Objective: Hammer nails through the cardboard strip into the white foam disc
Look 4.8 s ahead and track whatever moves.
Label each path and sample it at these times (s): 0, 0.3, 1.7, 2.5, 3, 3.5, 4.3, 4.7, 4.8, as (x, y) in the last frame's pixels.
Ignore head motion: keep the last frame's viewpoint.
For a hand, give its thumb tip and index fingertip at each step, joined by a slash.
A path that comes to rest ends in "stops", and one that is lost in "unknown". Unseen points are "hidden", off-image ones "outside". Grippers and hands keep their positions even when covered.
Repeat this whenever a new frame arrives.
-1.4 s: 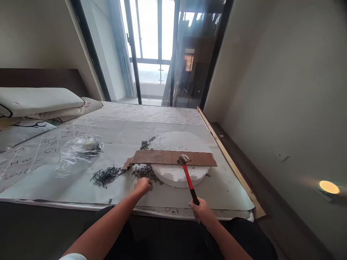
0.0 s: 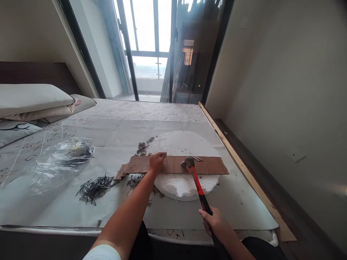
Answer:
red and black claw hammer: (201, 192) hidden (182, 173) (185, 172) (193, 187) (202, 193) (205, 183) (201, 188) (203, 188)
left hand: (167, 154)/(168, 154) (167, 154)/(168, 154) (166, 156)/(167, 157) (149, 154)/(150, 151) (135, 164)/(140, 161) (147, 194)/(143, 197) (151, 194)/(152, 193) (157, 193)/(159, 196) (161, 192)/(162, 195)

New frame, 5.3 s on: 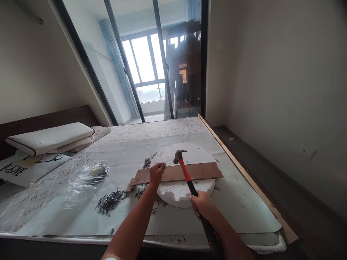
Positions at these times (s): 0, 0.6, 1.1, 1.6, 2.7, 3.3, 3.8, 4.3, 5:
red and black claw hammer: (191, 186) (188, 183) (188, 183) (181, 175) (180, 178) (180, 183) (179, 194) (184, 191) (190, 189)
left hand: (165, 164)/(166, 167) (166, 164)/(167, 166) (167, 165)/(168, 166) (167, 167)/(169, 169) (168, 170)/(169, 172) (157, 165)/(159, 165) (149, 208)/(149, 211) (149, 212)/(148, 215) (151, 191)/(151, 195)
right hand: (188, 198)/(190, 200) (187, 198)/(190, 201) (187, 198)/(190, 201) (181, 188)/(186, 190) (182, 190)/(184, 189) (179, 197)/(182, 197) (171, 202)/(179, 206) (179, 200)/(185, 203) (185, 199)/(190, 201)

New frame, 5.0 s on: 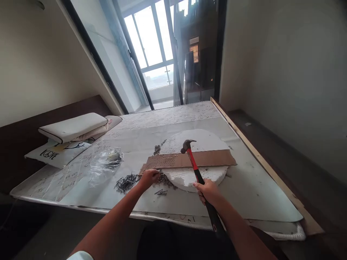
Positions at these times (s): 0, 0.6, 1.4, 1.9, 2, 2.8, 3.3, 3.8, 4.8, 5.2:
red and black claw hammer: (198, 175) (199, 169) (192, 161) (185, 163) (185, 165) (189, 162) (193, 167) (197, 168) (199, 163) (198, 163)
left hand: (160, 174)/(160, 177) (178, 149)/(178, 152) (177, 151)/(178, 153) (177, 153)/(178, 155) (177, 153)/(178, 155) (175, 154)/(176, 152) (164, 154)/(166, 154) (158, 191)/(159, 195) (179, 149)/(179, 154) (179, 150)/(180, 154)
right hand: (193, 183)/(198, 186) (193, 178)/(198, 180) (189, 171)/(195, 175) (184, 173)/(188, 175) (185, 174)/(189, 176) (188, 171)/(191, 175) (191, 175)/(194, 176) (193, 175)/(196, 176) (194, 170)/(198, 170) (194, 171)/(198, 173)

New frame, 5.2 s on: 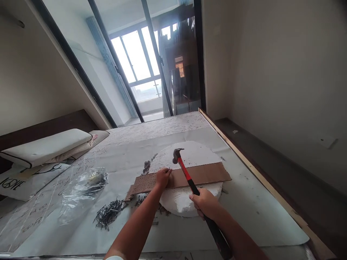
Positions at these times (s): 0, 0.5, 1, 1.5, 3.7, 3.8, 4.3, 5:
red and black claw hammer: (192, 186) (185, 189) (185, 188) (184, 192) (193, 192) (193, 191) (193, 187) (193, 187)
small metal nail: hidden hidden hidden hidden (156, 201) (160, 191) (173, 170) (174, 171)
left hand: (172, 169)/(172, 173) (172, 171)/(172, 175) (172, 172)/(173, 176) (172, 173)/(172, 176) (156, 201)/(155, 206) (160, 192)/(160, 196) (174, 169)/(175, 170) (174, 169)/(175, 171)
right hand: (189, 196)/(194, 199) (186, 201)/(191, 204) (186, 202)/(189, 205) (187, 205)/(189, 207) (190, 200)/(193, 199) (190, 199)/(192, 199) (190, 197)/(194, 197) (191, 199)/(195, 200)

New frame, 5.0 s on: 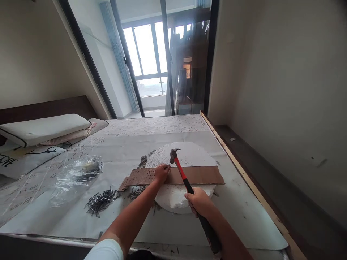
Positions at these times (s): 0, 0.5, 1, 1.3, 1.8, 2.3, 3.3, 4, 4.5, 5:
red and black claw hammer: (188, 185) (181, 189) (187, 184) (185, 185) (184, 184) (189, 186) (192, 186) (191, 184) (190, 183) (186, 187)
left hand: (170, 166)/(171, 168) (170, 170)/(171, 172) (171, 170)/(171, 171) (170, 169)/(171, 171) (165, 168)/(167, 166) (150, 174)/(152, 172) (141, 214)/(145, 215) (170, 165)/(167, 173) (173, 166)/(171, 172) (173, 167)/(172, 172)
right hand: (185, 196)/(189, 197) (182, 201)/(185, 205) (185, 196)/(187, 202) (184, 196)/(187, 199) (183, 196)/(186, 199) (185, 195)/(188, 197) (187, 193)/(190, 194) (187, 194)/(190, 194) (187, 194)/(190, 194) (187, 200)/(190, 203)

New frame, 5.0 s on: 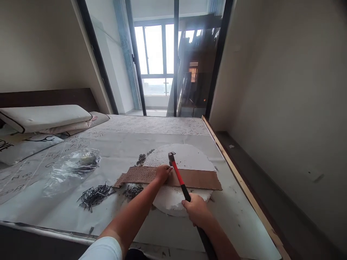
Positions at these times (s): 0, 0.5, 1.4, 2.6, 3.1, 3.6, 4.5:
red and black claw hammer: (184, 189) (184, 189) (183, 188) hidden (189, 195) (191, 192) (198, 187)
small metal nail: hidden hidden hidden hidden hidden (157, 197) (172, 167)
left hand: (172, 168)/(170, 173) (172, 170)/(170, 174) (164, 167)/(164, 165) (140, 197)/(143, 196) (135, 211)/(139, 213) (154, 189)/(152, 189) (174, 164)/(172, 170)

